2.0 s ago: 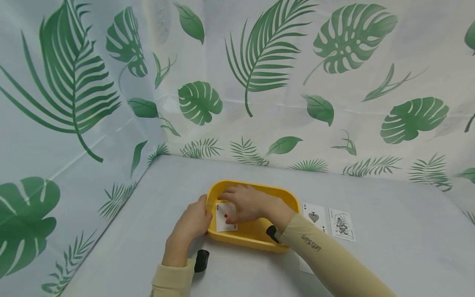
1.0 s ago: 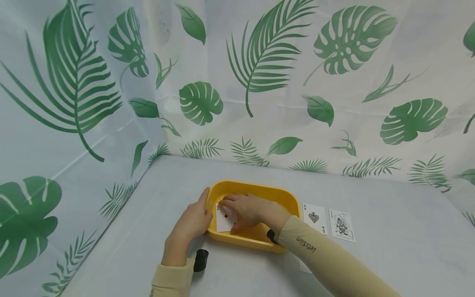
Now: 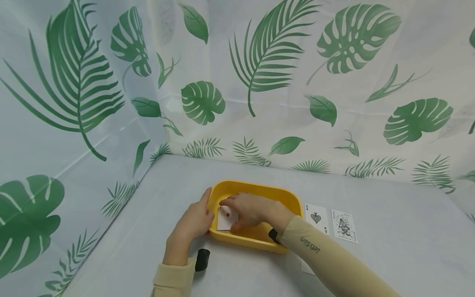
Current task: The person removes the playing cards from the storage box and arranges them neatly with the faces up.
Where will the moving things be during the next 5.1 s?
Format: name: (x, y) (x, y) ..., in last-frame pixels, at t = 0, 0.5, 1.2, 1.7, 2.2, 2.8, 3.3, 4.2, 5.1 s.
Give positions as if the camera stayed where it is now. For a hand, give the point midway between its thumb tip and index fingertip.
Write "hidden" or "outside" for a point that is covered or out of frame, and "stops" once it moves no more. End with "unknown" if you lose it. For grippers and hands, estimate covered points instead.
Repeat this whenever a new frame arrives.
ace of diamonds playing card: (228, 216) (231, 212) (245, 203) (262, 200) (288, 202) (307, 204) (332, 227) (345, 253) (347, 260)
right hand: (234, 217) (237, 213) (250, 205) (268, 200) (293, 202) (311, 204) (335, 227) (348, 257) (348, 267)

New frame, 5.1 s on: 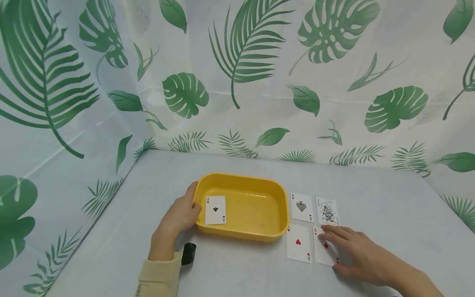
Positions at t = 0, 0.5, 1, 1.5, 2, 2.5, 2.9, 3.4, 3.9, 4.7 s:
ace of diamonds playing card: (326, 246) (317, 253) stops
right hand: (331, 252) (326, 234) (298, 205) (267, 188) (259, 186) (252, 185) (246, 185) (237, 184) (227, 184) (222, 195)

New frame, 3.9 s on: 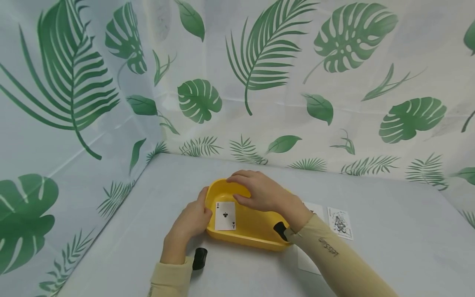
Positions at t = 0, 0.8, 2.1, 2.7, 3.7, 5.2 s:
right hand: (239, 189) (233, 200) (229, 218) (229, 217) (230, 217) (234, 211)

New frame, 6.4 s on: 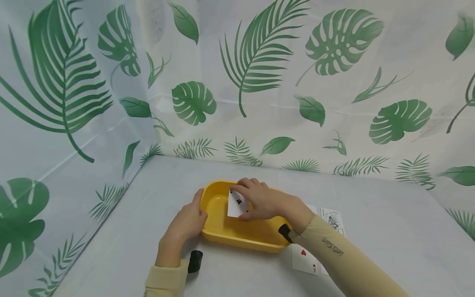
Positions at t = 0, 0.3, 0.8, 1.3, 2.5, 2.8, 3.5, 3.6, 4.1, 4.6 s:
ace of clubs playing card: (238, 203) (243, 202) (262, 198) (269, 197) (285, 203) (287, 204) (295, 210) (296, 211) (300, 214) (305, 219)
right hand: (242, 202) (247, 201) (265, 197) (273, 196) (289, 202) (291, 204) (299, 209) (299, 210) (303, 214) (309, 219)

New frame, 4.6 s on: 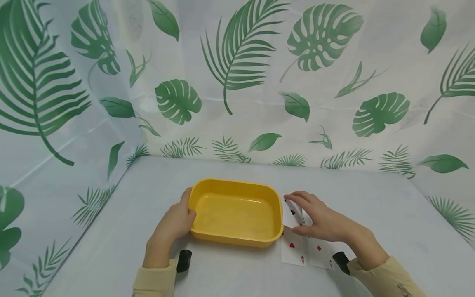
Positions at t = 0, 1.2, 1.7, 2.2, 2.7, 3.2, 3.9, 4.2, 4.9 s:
ace of clubs playing card: (292, 214) (304, 221) (310, 226) (318, 230) (326, 234) (332, 239) (341, 247) (345, 249) (347, 252)
right hand: (296, 213) (307, 221) (312, 226) (319, 229) (327, 234) (334, 240) (344, 249) (346, 251) (347, 255)

